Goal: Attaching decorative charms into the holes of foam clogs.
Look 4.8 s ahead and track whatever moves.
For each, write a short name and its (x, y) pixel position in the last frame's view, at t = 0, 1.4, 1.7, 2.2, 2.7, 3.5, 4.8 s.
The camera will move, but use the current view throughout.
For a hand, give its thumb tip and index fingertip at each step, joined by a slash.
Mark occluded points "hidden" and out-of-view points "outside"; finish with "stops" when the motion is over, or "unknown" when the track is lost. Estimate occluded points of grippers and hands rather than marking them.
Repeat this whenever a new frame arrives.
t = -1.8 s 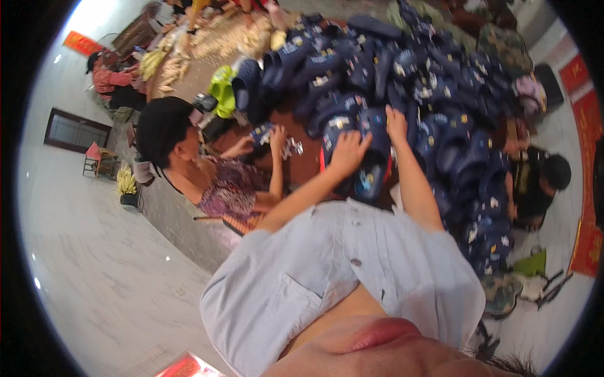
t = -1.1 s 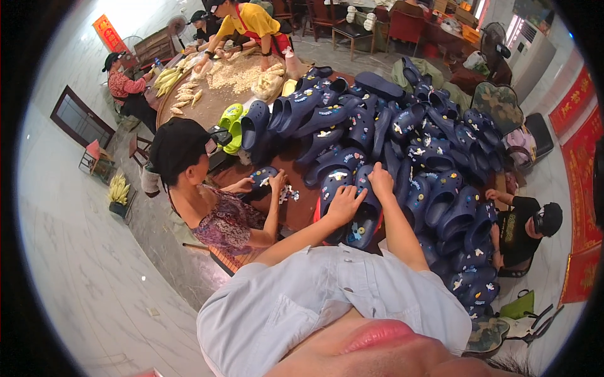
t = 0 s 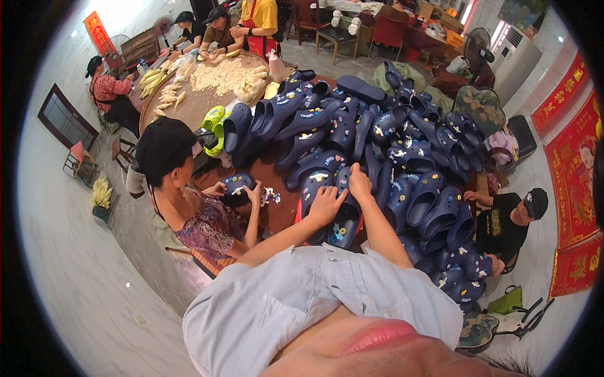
navy foam clog: (316, 196) (316, 212) stops
left hand: (338, 203)/(345, 191) (344, 202)/(341, 191) (342, 192)/(331, 184) (334, 187)/(330, 185) (339, 182)/(336, 180) (311, 191)/(302, 187) (307, 198)/(303, 196)
right hand: (351, 174)/(355, 171) (357, 188)/(360, 195) (349, 190)/(353, 195) (349, 191)/(353, 194) (356, 187)/(358, 185) (360, 182)/(356, 188) (314, 173)/(317, 170)

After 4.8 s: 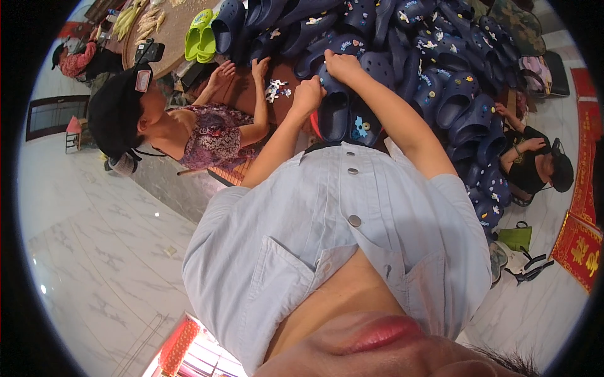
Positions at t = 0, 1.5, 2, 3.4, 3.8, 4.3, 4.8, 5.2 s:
navy foam clog: (334, 102) (335, 88) (334, 96) (336, 84) (335, 97) stops
handful of decorative charms: hidden (370, 96) (399, 102) (377, 112) (394, 118) (380, 115) (385, 113) (388, 111)
left hand: (323, 89)/(318, 86) (350, 92)/(348, 87) (328, 75)/(312, 80) (371, 102)/(366, 101) (352, 71)/(354, 65) (353, 71)/(355, 67) (350, 79)/(354, 72) (351, 79)/(354, 74)
right hand: (330, 60)/(333, 57) (361, 86)/(362, 86) (403, 91)/(398, 86) (365, 110)/(365, 107) (386, 111)/(386, 109) (373, 116)/(374, 111) (367, 109)/(368, 104) (362, 109)/(363, 104)

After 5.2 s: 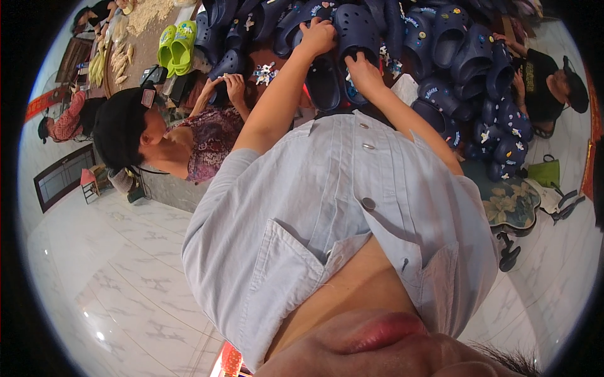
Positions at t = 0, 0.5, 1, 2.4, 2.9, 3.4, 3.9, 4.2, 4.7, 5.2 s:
handful of decorative charms: (379, 65) (383, 61) (365, 64) (325, 85) (323, 86) (324, 88) (324, 89) (328, 90) (323, 86) (316, 82)
left hand: (332, 43)/(334, 37) (317, 36)/(318, 31) (338, 71)/(344, 70) (326, 66)/(332, 68) (326, 67)/(331, 69) (326, 69)/(331, 71) (324, 71)/(330, 73) (325, 71)/(334, 73) (317, 66)/(328, 65) (309, 65)/(324, 64)
right hand: (353, 69)/(352, 64) (370, 64)/(368, 58) (357, 64)/(357, 59) (353, 96)/(347, 79) (357, 98)/(346, 86) (357, 97)/(344, 87) (358, 89)/(353, 81) (349, 78)/(344, 70) (319, 93)/(312, 84) (338, 72)/(335, 62)

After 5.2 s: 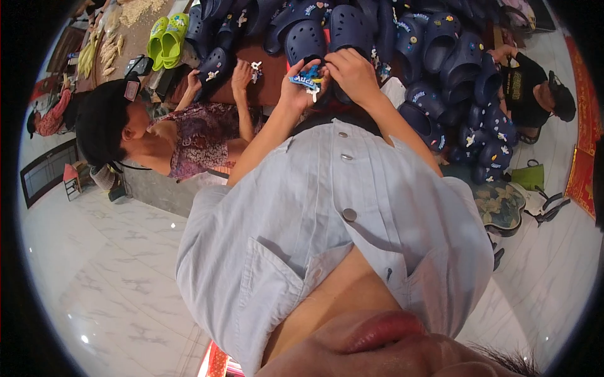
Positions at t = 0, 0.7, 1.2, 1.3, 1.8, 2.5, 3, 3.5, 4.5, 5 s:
navy foam clog: (305, 51) (306, 63) (322, 49) (343, 38) (427, 43) (404, 43) (426, 36) (472, 30) (460, 37) (458, 28)
navy foam clog: (351, 40) (350, 42) (360, 28) (376, 40) (392, 24) (421, 41) (451, 33) (495, 33) (483, 40) (484, 41)
handful of decorative charms: (306, 80) (272, 77) (280, 79) (284, 77) (299, 75) (302, 74) (300, 74) (302, 75) (307, 79) (309, 76)
left hand: (299, 62)/(315, 62) (266, 62)/(275, 61) (274, 63)/(283, 64) (278, 63)/(288, 64) (297, 61)/(308, 63) (300, 59)/(311, 62) (299, 59)/(309, 63) (302, 60)/(312, 64) (305, 64)/(315, 68) (308, 60)/(317, 65)
right hand: (329, 70)/(327, 60) (318, 79)/(315, 64) (341, 47)/(346, 46) (363, 40)/(364, 36) (415, 51)/(409, 43) (413, 48)/(414, 41) (440, 43)/(445, 39) (482, 42)/(487, 38) (465, 44)/(471, 39) (461, 33)/(466, 28)

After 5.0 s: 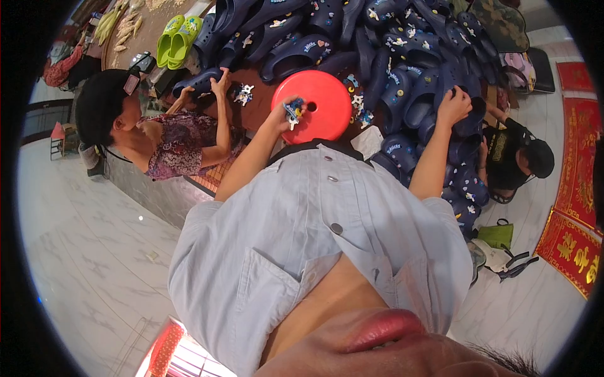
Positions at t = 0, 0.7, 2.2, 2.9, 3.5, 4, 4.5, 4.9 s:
navy clog with round colorful charms: (377, 77) (368, 53) (310, 94) (296, 89) stops
navy clog with blue lettering charms: (413, 45) (413, 45) (413, 45) (413, 45) (384, 19) (376, 26) (350, 96) (331, 94)
handful of decorative charms: (293, 111) (296, 117) (269, 97) (270, 124) (254, 165) (268, 135) (283, 144) (291, 130)
white astronaut charm: hidden (395, 42) (395, 42) (395, 42) (395, 42) (358, 23) (351, 60) (338, 64)
left hand: (296, 96)/(303, 102) (298, 101)/(306, 108) (267, 78)/(279, 85) (267, 106)/(279, 113) (246, 147)/(258, 149) (264, 118)/(275, 122) (279, 125)/(290, 130) (294, 111)/(304, 119)
right hand: (450, 92)/(456, 88) (364, 68)/(370, 59) (328, 125)/(334, 100) (370, 55)/(369, 50) (390, 26)/(390, 25) (385, 31)/(385, 27) (360, 91)/(357, 79) (339, 106)/(332, 95)

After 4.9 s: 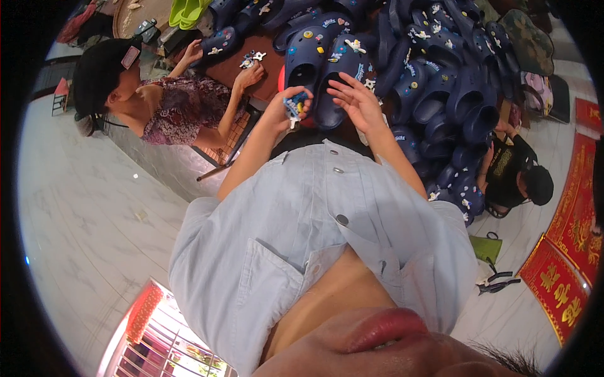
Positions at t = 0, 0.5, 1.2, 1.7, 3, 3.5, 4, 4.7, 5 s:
handful of decorative charms: (294, 107) (341, 114) (367, 105) (379, 102) hidden hidden hidden hidden hidden
white astronaut charm: (355, 45) (355, 45) (355, 45) (355, 45) (355, 45) (355, 45) (355, 45) (371, 43) (382, 83)
left hand: (300, 88)/(310, 98) (357, 107)/(356, 114) (382, 129)/(388, 114) (310, 87)/(315, 81) (327, 85)/(316, 78) (328, 81)/(317, 77) (326, 81)/(315, 76) (329, 79)/(319, 73) (333, 81)/(323, 76)
right hand: (348, 89)/(343, 77) (376, 113)/(368, 106) (396, 114)/(382, 97) (394, 97)/(384, 91) (359, 64)/(371, 67) (381, 78)/(378, 75) (370, 45)/(374, 48) (375, 38)/(375, 37) (387, 75)/(382, 77)

